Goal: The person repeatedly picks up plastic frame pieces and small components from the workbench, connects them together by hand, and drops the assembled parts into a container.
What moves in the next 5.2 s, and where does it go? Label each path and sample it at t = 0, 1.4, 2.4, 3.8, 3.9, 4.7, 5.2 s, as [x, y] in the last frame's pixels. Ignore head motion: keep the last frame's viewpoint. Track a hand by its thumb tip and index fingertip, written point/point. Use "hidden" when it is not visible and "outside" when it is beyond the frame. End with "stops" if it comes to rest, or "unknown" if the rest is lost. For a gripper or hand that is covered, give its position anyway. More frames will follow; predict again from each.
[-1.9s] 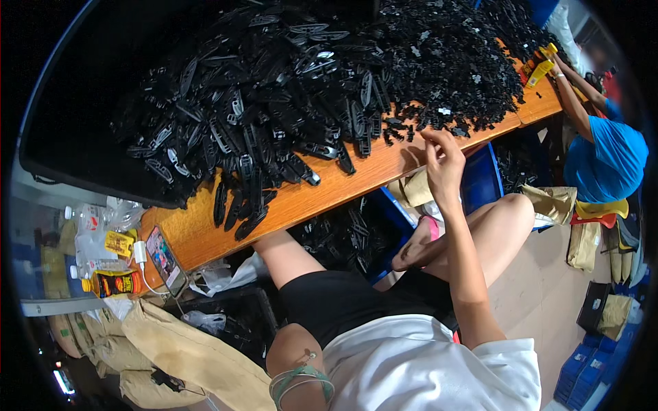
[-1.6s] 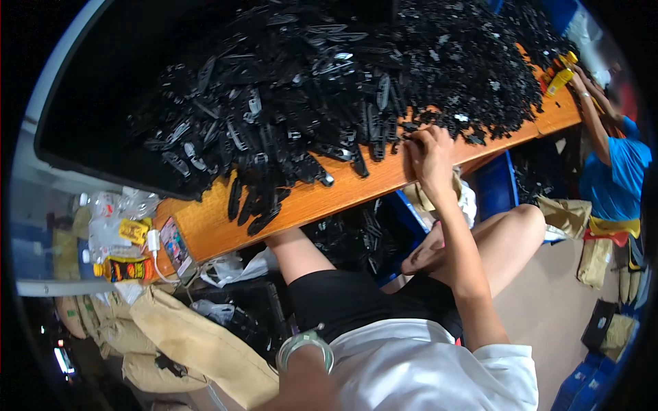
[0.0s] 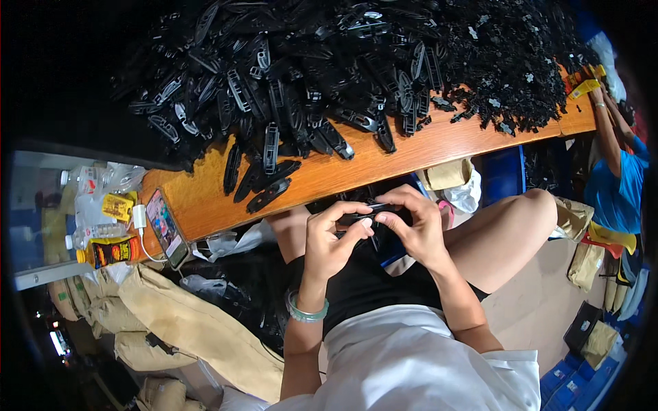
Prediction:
black plastic frame piece: [385, 135] [394, 195] [381, 216] hidden hidden hidden hidden
black plastic frame piece: [268, 195] [268, 195] [268, 195] [348, 217] [362, 219] [347, 228] hidden
left hand: [368, 222]/[367, 210] [398, 207]/[391, 189] [385, 221]/[386, 207] [358, 224]/[348, 205] [365, 232]/[355, 210] [364, 235]/[358, 218] [370, 225]/[371, 210]
right hand: [377, 218]/[379, 200] [411, 192]/[411, 181] [397, 219]/[398, 201] [377, 208]/[374, 195] [377, 209]/[375, 198] [378, 224]/[379, 214] [432, 166]/[431, 154]

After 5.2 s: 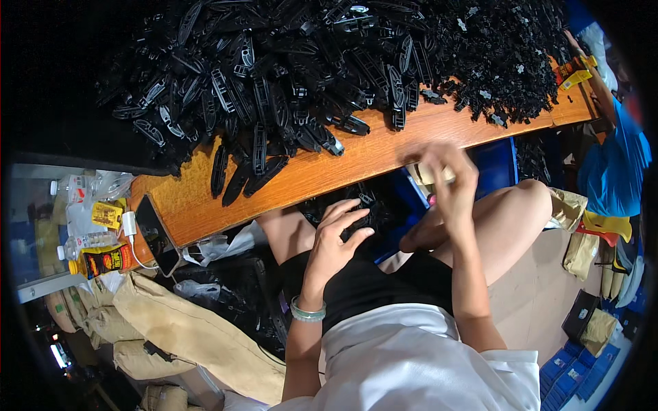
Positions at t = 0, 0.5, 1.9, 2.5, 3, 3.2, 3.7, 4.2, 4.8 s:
black plastic frame piece: [266, 176] [276, 178] [327, 218] [341, 214] [345, 217] [333, 228] hidden hidden hidden
black plastic frame piece: [236, 184] [236, 184] [236, 184] [236, 184] [236, 184] [236, 184] [240, 182] [317, 228] [330, 218]
small black plastic clip: [433, 97] [435, 107] [339, 213] [351, 210] [354, 214] hidden hidden hidden hidden
small black plastic clip: hidden hidden [421, 120] [421, 120] [421, 120] [421, 120] [438, 124] [330, 222] [342, 212]
left hand: [364, 222]/[365, 207] [272, 192]/[259, 181] [350, 222]/[341, 207] [348, 220]/[345, 204] [356, 222]/[345, 207] [315, 218]/[319, 220] [242, 193]/[231, 186] [346, 231]/[332, 213] [341, 224]/[334, 205]
right hand: [426, 161]/[425, 149] [444, 116]/[446, 110] [360, 208]/[361, 203] [362, 220]/[360, 196] [363, 221]/[359, 200] [374, 195]/[371, 185] [445, 134]/[443, 124] [348, 221]/[344, 211] [353, 219]/[351, 200]

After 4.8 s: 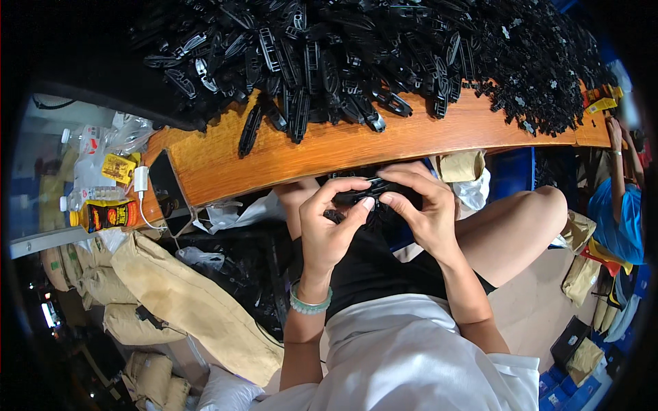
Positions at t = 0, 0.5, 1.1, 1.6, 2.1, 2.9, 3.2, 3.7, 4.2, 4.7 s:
black plastic frame piece: [440, 102] [440, 102] [448, 105] [433, 127] [430, 155] [415, 182] [421, 185] hidden hidden hidden
black plastic frame piece: [395, 104] [395, 104] [395, 104] [395, 104] [395, 104] [395, 104] [395, 104] [401, 108] [421, 115] [425, 129]
small black plastic clip: hidden hidden hidden hidden [479, 126] [479, 126] [479, 126] [468, 133] [447, 141] [441, 141]
left hand: [369, 201]/[365, 182] [386, 210]/[386, 195] [444, 122]/[438, 112] [414, 141]/[419, 131] [422, 173]/[414, 152] [421, 193]/[420, 175] [421, 191]/[421, 183] [387, 109]/[385, 103] [403, 120]/[403, 112] [426, 149]/[423, 140]
right hand: [382, 198]/[383, 178] [462, 138]/[460, 127] [458, 119]/[463, 104] [455, 121]/[464, 117] [442, 165]/[442, 152] [438, 194]/[436, 178] [430, 195]/[432, 180] [463, 139]/[469, 131] [452, 149]/[453, 140] [446, 148]/[444, 140]

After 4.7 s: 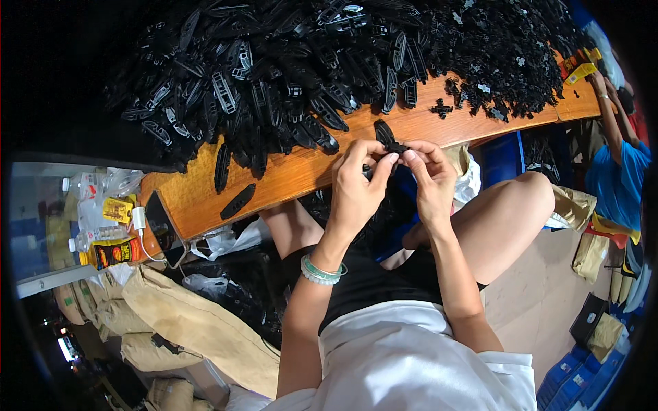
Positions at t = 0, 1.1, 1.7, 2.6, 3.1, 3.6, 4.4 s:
black plastic frame piece: [383, 139] [369, 178] hidden hidden hidden hidden hidden
black plastic frame piece: [237, 201] [237, 201] [237, 201] [347, 201] [342, 205] [338, 222] hidden
black plastic frame piece: [222, 166] [222, 166] [222, 166] [222, 166] [222, 166] [222, 166] [301, 211]
small black plastic clip: [397, 149] [379, 175] hidden hidden hidden hidden hidden
small black plastic clip: [441, 108] [441, 108] [444, 107] [363, 197] [352, 200] hidden hidden
small black plastic clip: hidden hidden hidden [414, 117] [414, 117] [414, 117] [361, 179]
left hand: [387, 159]/[381, 151] [372, 187]/[369, 174] [307, 204]/[297, 199] [373, 218]/[352, 183] [359, 210]/[354, 194] [314, 185]/[321, 199] [323, 211]/[302, 200]
right hand: [407, 154]/[405, 146] [389, 183]/[389, 167] [451, 118]/[452, 102] [379, 200]/[375, 190] [377, 208]/[372, 195] [410, 153]/[403, 139] [383, 176]/[379, 163]

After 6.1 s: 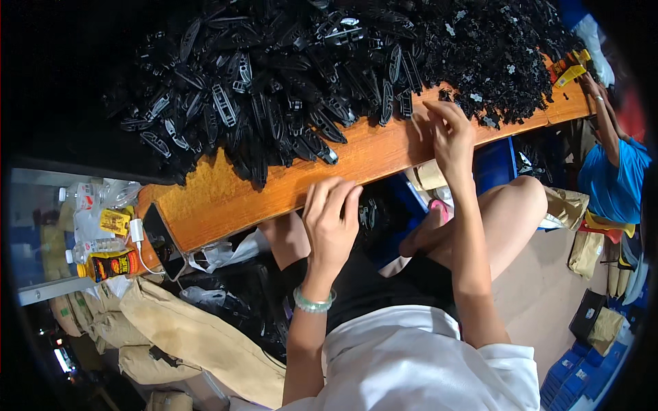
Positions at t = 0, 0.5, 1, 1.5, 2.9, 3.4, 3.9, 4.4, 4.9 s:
black plastic frame piece: [386, 104] [383, 105] [374, 176] [369, 202] hidden hidden hidden hidden hidden
black plastic frame piece: [405, 104] [405, 104] [405, 104] [405, 104] [399, 106] [383, 135] [371, 167] [378, 196] [375, 204]
small black plastic clip: hidden hidden [391, 163] [377, 198] hidden hidden hidden hidden hidden
small black plastic clip: hidden hidden hidden hidden hidden hidden [467, 112] [390, 193] [386, 201]
left hand: [356, 191]/[354, 187] [393, 125]/[386, 115] [369, 185]/[364, 169] [380, 207]/[367, 175] [405, 130]/[404, 115] [377, 161]/[383, 145] [369, 175]/[361, 160] [381, 205]/[379, 187] [374, 207]/[373, 196]
right hand: [431, 124]/[426, 110] [407, 99]/[403, 92] [405, 168]/[404, 159] [394, 199]/[389, 190] [454, 99]/[456, 90] [432, 111]/[432, 94] [473, 122]/[474, 115] [405, 199]/[402, 187] [391, 212]/[391, 193]

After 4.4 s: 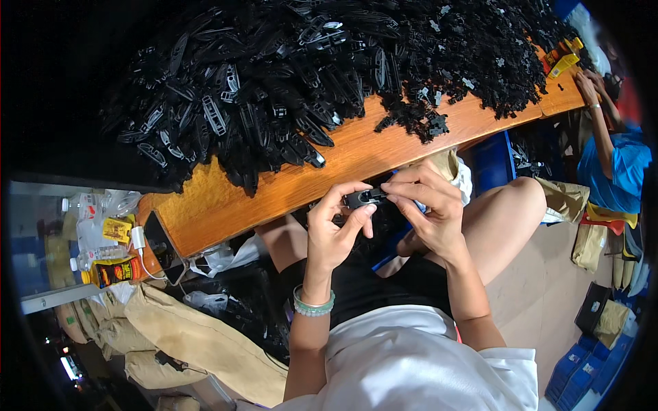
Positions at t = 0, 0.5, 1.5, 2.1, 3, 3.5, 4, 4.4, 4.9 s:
black plastic frame piece: [308, 152] [308, 152] [307, 173] [323, 197] [318, 241] hidden hidden hidden hidden
black plastic frame piece: hidden hidden hidden hidden hidden [259, 144] [321, 198] [339, 205] [330, 214]
small black plastic clip: hidden [381, 125] [368, 136] [336, 187] hidden hidden hidden hidden hidden
small black plastic clip: hidden hidden hidden [376, 143] [375, 141] [360, 141] [354, 183] [349, 201] [338, 213]
left hand: [369, 205]/[367, 188] [362, 207]/[361, 197] [321, 178]/[301, 179] [330, 199]/[320, 187] [303, 197]/[305, 210] [271, 137]/[254, 128] [324, 210]/[312, 193] [342, 222]/[328, 209] [342, 220]/[335, 207]
right hand: [393, 198]/[388, 187] [380, 212]/[379, 193] [385, 142]/[379, 136] [361, 187]/[355, 173] [384, 157]/[384, 147] [368, 147]/[361, 135] [367, 184]/[364, 172] [362, 203]/[357, 193] [359, 214]/[355, 198]

